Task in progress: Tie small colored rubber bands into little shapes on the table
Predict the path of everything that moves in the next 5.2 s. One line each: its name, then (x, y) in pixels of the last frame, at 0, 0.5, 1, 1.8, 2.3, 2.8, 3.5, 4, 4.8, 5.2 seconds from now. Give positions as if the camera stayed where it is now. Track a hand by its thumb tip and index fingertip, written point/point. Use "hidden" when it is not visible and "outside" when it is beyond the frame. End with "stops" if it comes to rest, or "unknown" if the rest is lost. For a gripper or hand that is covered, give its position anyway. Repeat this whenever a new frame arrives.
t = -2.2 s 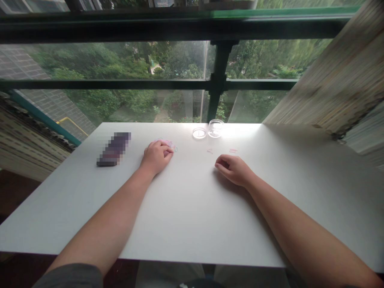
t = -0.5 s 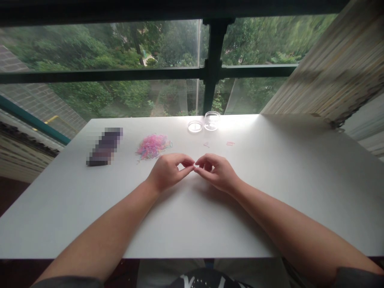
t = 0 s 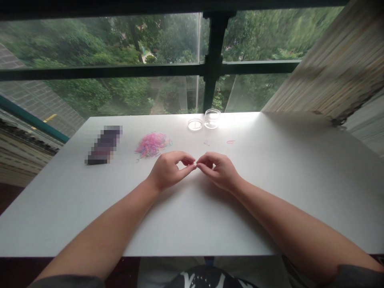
small purple rubber band: (197, 164) (197, 165) (197, 165) (197, 167) (194, 167) (195, 167) (196, 167) (197, 165) (197, 165) (212, 147)
right hand: (200, 166)/(199, 168) (201, 165)/(199, 168) (201, 164)/(200, 168) (202, 166)/(202, 170) (200, 171)/(196, 170) (201, 171)/(195, 166) (203, 167)/(201, 169) (203, 168)/(201, 168) (202, 166)/(200, 166) (215, 148)/(214, 149)

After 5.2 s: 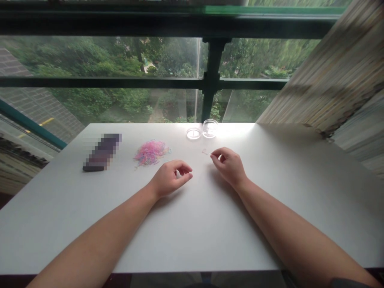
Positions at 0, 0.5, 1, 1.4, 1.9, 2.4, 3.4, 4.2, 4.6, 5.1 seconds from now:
small purple rubber band: (211, 156) (209, 153) (209, 155) (205, 154) (207, 152) (204, 151) stops
small green rubber band: hidden hidden hidden hidden hidden hidden hidden (168, 161) (172, 159) (205, 167)
left hand: (191, 176)/(191, 174) (192, 176)/(191, 175) (190, 177)/(190, 178) (190, 179)/(190, 179) (189, 180)/(190, 180) (189, 179)/(189, 180) (155, 156)/(156, 149) (167, 162)/(168, 163) (171, 161)/(172, 162) (204, 168)/(204, 170)
right hand: (213, 157)/(212, 158) (211, 153)/(209, 155) (212, 156)/(210, 155) (205, 165)/(205, 157) (202, 167)/(208, 157) (202, 166)/(206, 152) (202, 173)/(211, 178) (202, 173)/(212, 178) (201, 174)/(211, 178) (206, 173)/(205, 171)

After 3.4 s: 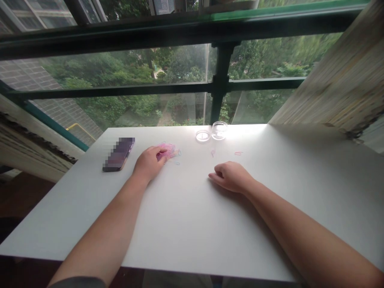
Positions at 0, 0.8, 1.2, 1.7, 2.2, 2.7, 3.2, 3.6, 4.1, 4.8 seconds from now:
small green rubber band: hidden (178, 162) (183, 161) (215, 169) (215, 175) stops
left hand: (166, 157)/(167, 151) (178, 164)/(178, 164) (182, 162)/(182, 163) (214, 170)/(214, 171) (214, 176)/(213, 178) (213, 177)/(213, 178) (215, 180)/(214, 179) (212, 178)/(213, 178) stops
right hand: (212, 175)/(222, 181) (212, 175)/(222, 180) (211, 175)/(221, 180) (217, 174)/(216, 172) (218, 176)/(216, 177) stops

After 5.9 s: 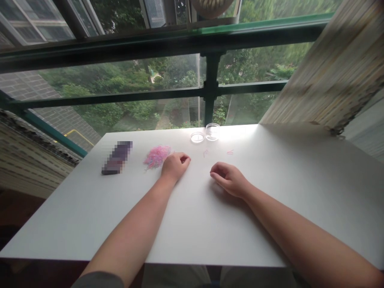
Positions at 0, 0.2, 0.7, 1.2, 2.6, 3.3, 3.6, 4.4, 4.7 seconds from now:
pile of colored rubber bands: (157, 156) (157, 156) (157, 156) (157, 156) (155, 154) (159, 152) (158, 151) (152, 153) (149, 155)
left hand: (189, 160)/(190, 160) (189, 160)/(189, 160) (189, 156)/(188, 158) (190, 158)/(189, 158) (174, 159)/(176, 154) (168, 155)/(168, 155) (164, 155)/(164, 155) (167, 157)/(169, 157) (165, 155)/(167, 154)

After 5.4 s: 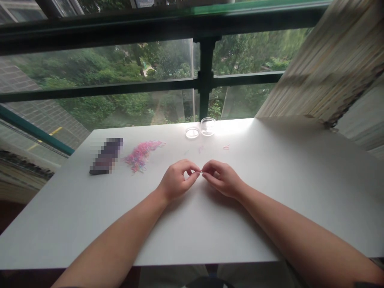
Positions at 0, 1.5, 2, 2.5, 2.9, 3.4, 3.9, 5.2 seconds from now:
small green rubber band: (201, 171) (200, 171) (201, 173) (200, 173) (201, 173) (201, 173) (182, 153) (184, 152)
left hand: (198, 174)/(202, 173) (196, 174)/(199, 173) (197, 175)/(199, 174) (196, 174)/(198, 174) (196, 174)/(198, 174) (195, 174)/(197, 174) (181, 153)/(181, 153) (183, 156)/(184, 153)

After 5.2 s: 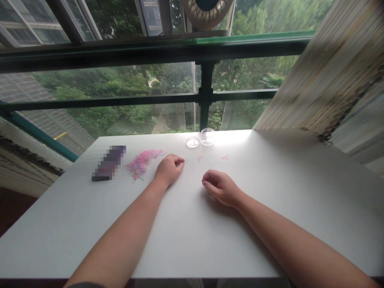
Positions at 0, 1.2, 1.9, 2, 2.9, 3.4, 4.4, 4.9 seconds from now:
pile of colored rubber bands: (142, 162) (141, 163) (148, 158) stops
left hand: (183, 164)/(185, 162) (137, 177)/(130, 163) (148, 168)/(147, 162) (149, 166)/(148, 160) (145, 167)/(145, 161) (147, 165)/(146, 163) (155, 166)/(155, 161) (152, 164)/(153, 162)

